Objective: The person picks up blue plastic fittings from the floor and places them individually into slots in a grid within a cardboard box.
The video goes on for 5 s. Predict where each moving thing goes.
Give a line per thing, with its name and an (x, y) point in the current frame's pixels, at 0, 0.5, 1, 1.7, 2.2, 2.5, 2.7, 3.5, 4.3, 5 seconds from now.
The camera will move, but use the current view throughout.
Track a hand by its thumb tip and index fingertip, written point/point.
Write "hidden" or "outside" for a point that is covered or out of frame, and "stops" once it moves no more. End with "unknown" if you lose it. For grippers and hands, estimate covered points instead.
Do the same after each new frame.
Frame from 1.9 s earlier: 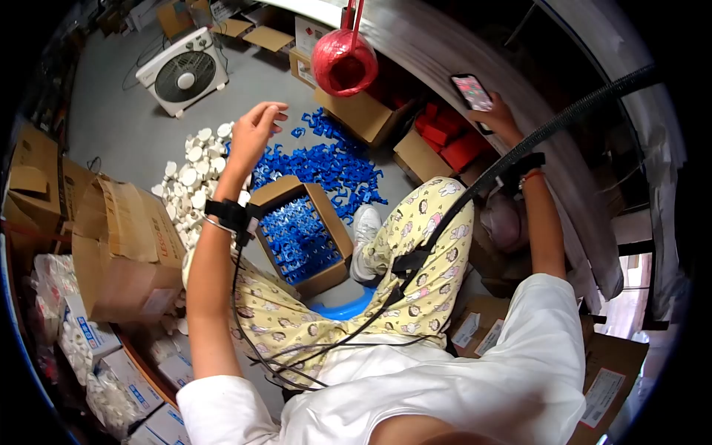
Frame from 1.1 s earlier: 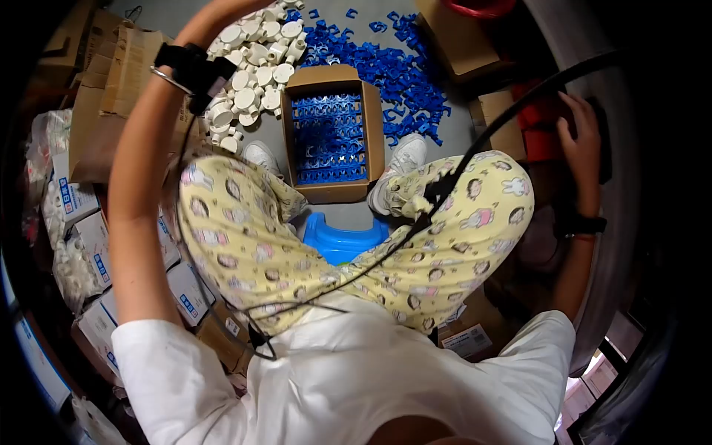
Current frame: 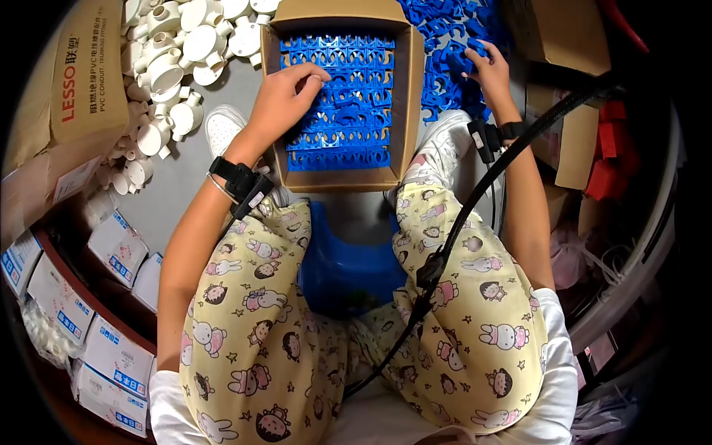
handful of blue plastic fittings: (472, 53) (376, 63) (347, 76) hidden hidden hidden hidden hidden hidden hidden
left hand: (319, 75)/(324, 75) (354, 43)/(367, 43) (332, 80)/(340, 66) (309, 58)/(305, 38) (333, 71)/(329, 68) (313, 95)/(309, 92) (319, 131)/(320, 124) stops
right hand: (464, 47)/(467, 39) (371, 59)/(368, 47) (354, 74)/(356, 66) (353, 56)/(358, 42) (331, 90)/(342, 80) (359, 127)/(363, 118) (357, 137)/(359, 130) (353, 144)/(352, 138) (357, 116)/(357, 109) (347, 117)/(357, 110)

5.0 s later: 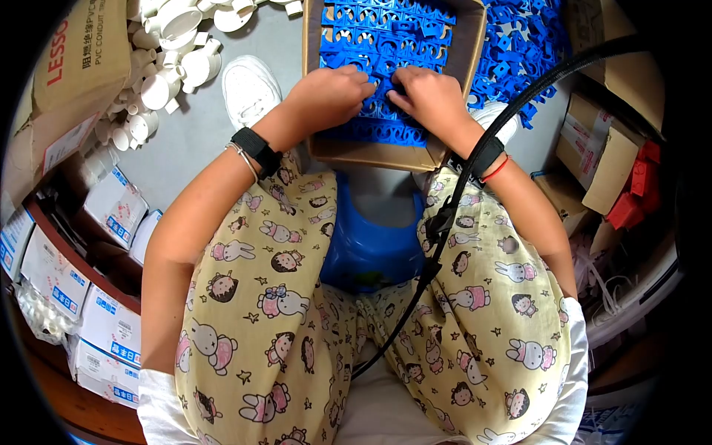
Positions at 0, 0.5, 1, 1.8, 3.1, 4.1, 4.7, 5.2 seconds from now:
blue plastic fitting: (385, 85) (382, 77) (377, 82) (405, 114) hidden hidden hidden hidden
blue plastic fitting: hidden hidden hidden hidden (426, 77) (431, 98) (435, 145) (424, 115)
left hand: (359, 101)/(361, 92) (380, 95)/(363, 80) (377, 91)/(369, 75) (378, 124)/(387, 111) (378, 93)/(384, 88) unknown
right hand: (394, 89)/(406, 83) (394, 76)/(404, 73) (389, 83)/(392, 75) (422, 117)/(420, 116) (422, 70)/(427, 65) (440, 110)/(435, 97) (447, 148)/(443, 138) (438, 121)/(441, 117)

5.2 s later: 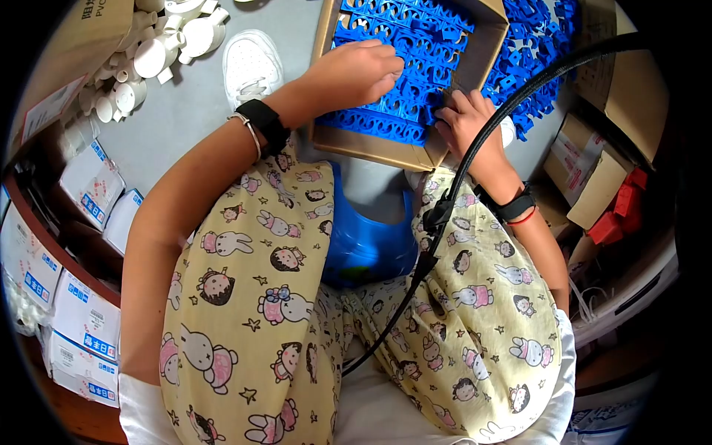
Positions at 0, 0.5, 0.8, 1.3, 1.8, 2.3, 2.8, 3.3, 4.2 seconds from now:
right hand: (443, 124)/(447, 120) (440, 124)/(440, 119) (436, 122)/(439, 121) (434, 121)/(437, 117) (432, 119)/(435, 119) (432, 118)/(435, 113) (415, 89)/(418, 82) (358, 67)/(348, 61) (374, 53)/(377, 44)

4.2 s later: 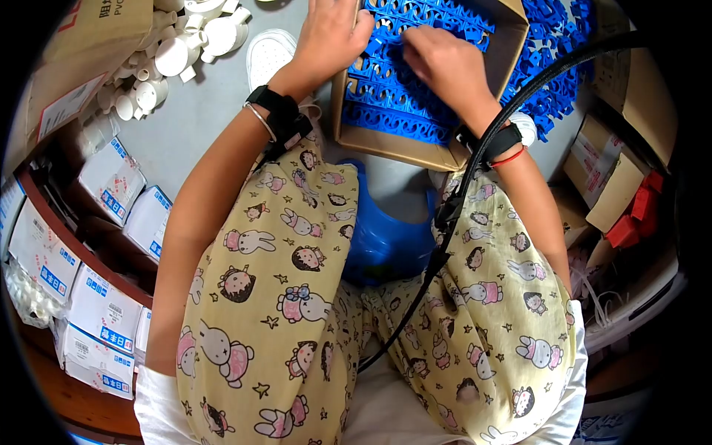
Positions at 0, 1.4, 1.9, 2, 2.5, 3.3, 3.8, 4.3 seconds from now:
blue plastic fitting: (398, 40) (419, 67) (380, 78) (374, 77) (363, 83) stops
right hand: (400, 54)/(403, 44) (412, 77)/(404, 59) (385, 77)/(384, 69) (379, 78)/(377, 70) (370, 79)/(371, 74) (368, 82)/(372, 77) stops

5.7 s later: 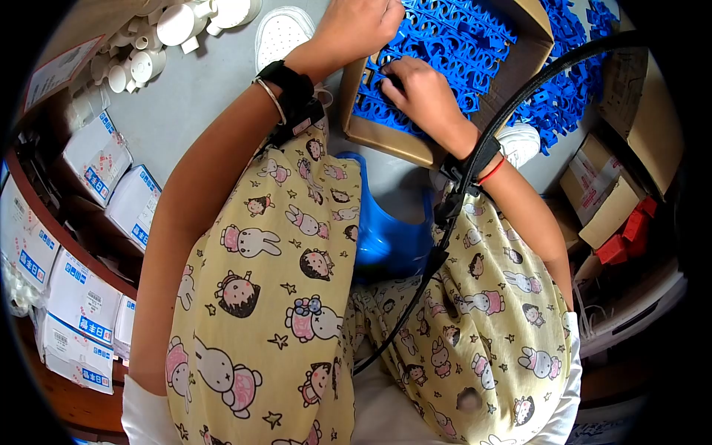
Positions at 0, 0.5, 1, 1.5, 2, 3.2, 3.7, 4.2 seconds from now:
blue plastic fitting: hidden hidden (434, 40) (443, 50) (412, 79) (403, 83) stops
right hand: (387, 77)/(393, 71) (386, 76)/(390, 69) (438, 43)/(436, 28) (450, 48)/(456, 42) (419, 76)/(428, 72) (409, 86)/(408, 78) stops

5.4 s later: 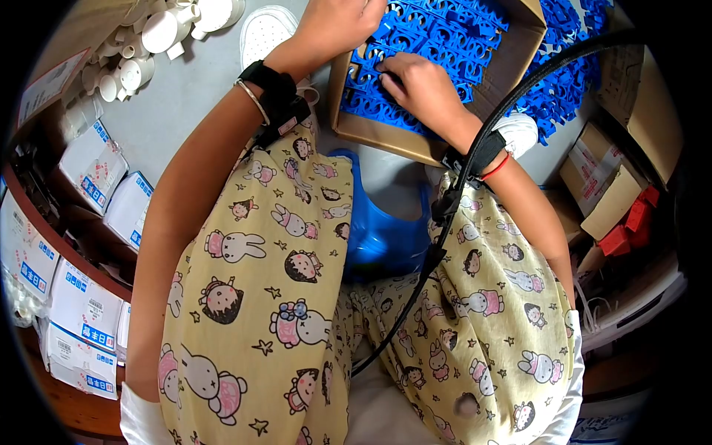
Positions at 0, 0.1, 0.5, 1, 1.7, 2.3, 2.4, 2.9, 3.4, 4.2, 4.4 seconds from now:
right hand: (385, 73)/(387, 69) (385, 72)/(386, 68) (383, 73)/(389, 72) (389, 72)/(388, 66) (397, 77)/(394, 74) (407, 83)/(403, 73) (406, 82)/(403, 73) (406, 80)/(407, 74) (420, 77)/(421, 72) (447, 76)/(450, 65) (449, 75)/(451, 64)

